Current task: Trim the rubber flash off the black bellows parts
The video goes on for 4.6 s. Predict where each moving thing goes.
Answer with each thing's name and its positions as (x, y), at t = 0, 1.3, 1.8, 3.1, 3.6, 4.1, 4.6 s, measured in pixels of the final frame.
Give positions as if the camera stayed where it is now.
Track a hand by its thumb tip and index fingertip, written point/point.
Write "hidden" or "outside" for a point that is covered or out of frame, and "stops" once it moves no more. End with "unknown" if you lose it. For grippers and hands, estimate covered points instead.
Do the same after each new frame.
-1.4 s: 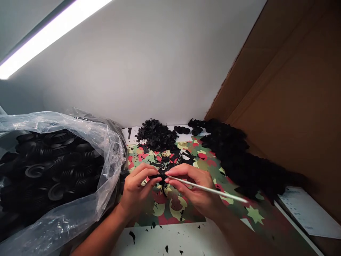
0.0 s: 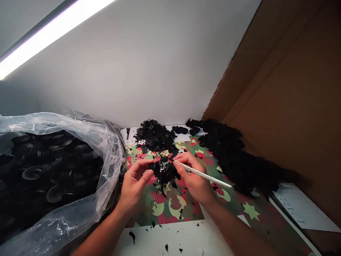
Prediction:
white stick trimming tool: (202, 174) (195, 203) (190, 203) (208, 194) (187, 178) (190, 142) (182, 135)
black rubber bellows: (159, 169) (155, 172) (160, 178) hidden hidden hidden hidden
clump of black rubber scraps: (168, 176) (168, 176) (168, 176) (168, 176) (168, 176) (170, 167) (165, 149)
left hand: (153, 169)/(152, 161) (152, 166)/(157, 169) (168, 186)/(162, 170) (106, 177)/(119, 164) (148, 188)/(154, 187) (166, 184)/(170, 188) (173, 170)/(175, 158)
right hand: (177, 161)/(177, 167) (181, 168)/(167, 165) (164, 171)/(167, 183) (183, 163)/(193, 179) (172, 154)/(176, 168) (186, 133)/(184, 131) (177, 130)/(178, 126)

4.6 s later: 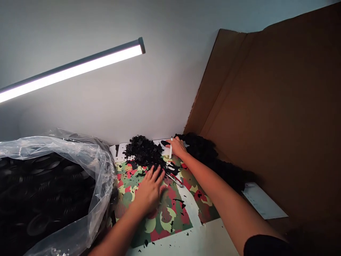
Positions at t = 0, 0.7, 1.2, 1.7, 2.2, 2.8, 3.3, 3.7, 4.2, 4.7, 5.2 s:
white stick trimming tool: (170, 150) (166, 191) (176, 184) (185, 191) (197, 204) (188, 215) (196, 209) (192, 204) (193, 216) (199, 210) (167, 199)
black rubber bellows: hidden hidden hidden (180, 195) (177, 195) (156, 186) (159, 187) (160, 189) (159, 189) (162, 190) (93, 193)
clump of black rubber scraps: (156, 164) (146, 153) hidden hidden hidden hidden hidden hidden hidden hidden hidden
left hand: (165, 185)/(166, 173) (144, 153)/(147, 149) (160, 190)/(164, 187) (147, 189)/(156, 179) (163, 192)/(164, 182) (164, 194)/(157, 177) (165, 193)/(160, 181) (156, 194)/(161, 177) (163, 194)/(161, 183) (162, 195)/(162, 186) (99, 196)/(106, 175)
right hand: (166, 145)/(167, 142) (152, 181)/(153, 173) (164, 172)/(166, 174) (168, 186)/(170, 185) (173, 204)/(173, 202) (161, 189)/(161, 194) (163, 187)/(166, 199) (163, 186)/(166, 200) (162, 192)/(162, 199) (168, 182)/(174, 200) (154, 189)/(165, 190)

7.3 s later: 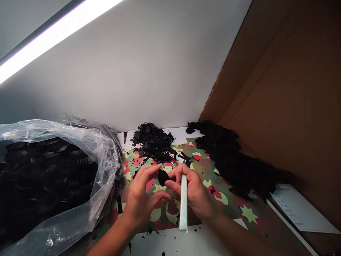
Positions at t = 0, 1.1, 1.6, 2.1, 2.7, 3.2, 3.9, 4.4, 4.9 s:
white stick trimming tool: (184, 202) (190, 203) (164, 182) (166, 206) (186, 210) (178, 214) (178, 217) (185, 171) (186, 174)
black rubber bellows: (163, 178) (150, 195) hidden hidden hidden hidden hidden hidden hidden
black rubber bellows: hidden (151, 171) (148, 173) (149, 187) (147, 183) (146, 185) (146, 186) (145, 175) (154, 173)
left hand: (167, 189)/(161, 167) (143, 204)/(144, 189) (146, 199)/(148, 204) (153, 171)/(152, 172) (152, 186)/(156, 172) (155, 186)/(157, 175) (154, 188)/(155, 185) (152, 176)/(148, 170) (156, 178)/(155, 170)
right hand: (164, 181)/(180, 184) (169, 176)/(182, 183) (152, 169)/(167, 173) (147, 194)/(164, 194) (161, 190)/(157, 190) (158, 187)/(152, 189) (156, 189)/(154, 195) (178, 161)/(178, 167) (170, 164)/(162, 163)

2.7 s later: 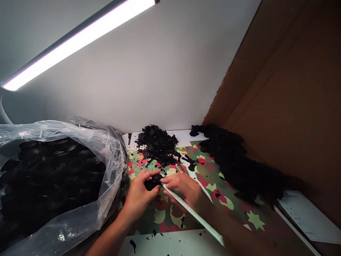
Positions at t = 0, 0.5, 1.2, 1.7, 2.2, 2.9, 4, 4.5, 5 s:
white stick trimming tool: (192, 212) (184, 215) (183, 219) (190, 173) (192, 176) (189, 172) (230, 197) (201, 209) (197, 217)
black rubber bellows: (153, 183) (152, 185) (152, 187) (152, 176) (161, 174) (169, 186) (161, 184) (157, 183) (155, 184)
left hand: (158, 187)/(161, 173) (160, 187)/(162, 176) (159, 189)/(160, 186) (157, 176)/(153, 171) (162, 179)/(160, 171) (168, 187)/(172, 186) (164, 185)/(164, 183) stops
right hand: (166, 191)/(162, 191) (163, 188)/(157, 190) (162, 190)/(159, 196) (183, 163)/(183, 169) (176, 166)/(167, 164) (176, 163)/(178, 169) (190, 173)/(172, 180) (170, 190)/(167, 194) (169, 191)/(164, 196)

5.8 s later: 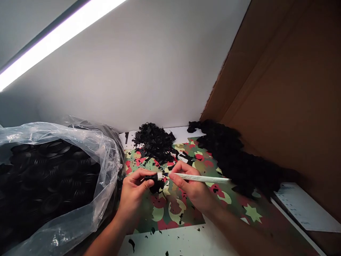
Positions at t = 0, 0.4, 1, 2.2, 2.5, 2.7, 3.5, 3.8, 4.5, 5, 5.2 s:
white stick trimming tool: (199, 178) (195, 180) (203, 180) (160, 211) (197, 219) (199, 175) (175, 220) (176, 178) (191, 181) (193, 156) (193, 158)
black rubber bellows: (152, 178) (154, 178) (159, 167) (155, 185) (160, 195) (145, 179) (156, 184) (156, 183) (158, 181) (94, 170) hidden
left hand: (156, 178)/(155, 176) (159, 181)/(156, 173) (156, 175)/(156, 185) (152, 189)/(161, 189) (157, 193)/(162, 194) (149, 181)/(149, 173) (162, 185)/(160, 183) (158, 185)/(157, 180) (161, 185)/(157, 175) (104, 181)/(113, 165) (116, 174)/(124, 155)
right hand: (168, 173)/(175, 180) (166, 176)/(167, 184) (171, 170)/(172, 181) (163, 183)/(162, 190) (170, 186)/(183, 196) (179, 162)/(182, 175) (167, 180)/(161, 183) (176, 164)/(174, 170) (163, 179)/(166, 186) (175, 162)/(172, 166) (173, 165)/(171, 163)

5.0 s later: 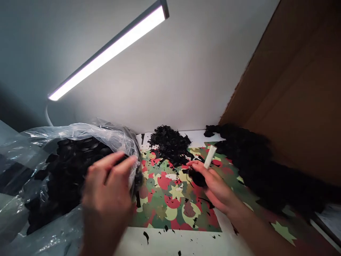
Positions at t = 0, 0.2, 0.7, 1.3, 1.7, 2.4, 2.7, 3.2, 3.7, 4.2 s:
white stick trimming tool: (209, 158) (209, 159) (206, 184) (191, 189) (212, 164) (181, 198) (204, 172) (203, 173) (227, 191) (212, 199)
black rubber bellows: (198, 177) (191, 175) (181, 181) (175, 180) (175, 178) (175, 183) (184, 182) (173, 175) (177, 179) (173, 180)
left hand: (128, 171)/(135, 158) (138, 166)/(145, 151) (182, 181)/(182, 170) (181, 185)/(178, 164) (181, 185)/(178, 172) (180, 183)/(181, 179) (184, 186)/(185, 186) (179, 179)/(176, 170) (178, 180)/(178, 178) (176, 178)/(176, 182)
right hand: (190, 163)/(187, 166) (188, 165)/(186, 163) (184, 176)/(184, 179) (175, 179)/(174, 179) (192, 163)/(192, 161) (185, 176)/(182, 183) (190, 163)/(193, 169) (185, 165)/(182, 171) (188, 172)/(183, 176) (182, 184)/(181, 187)

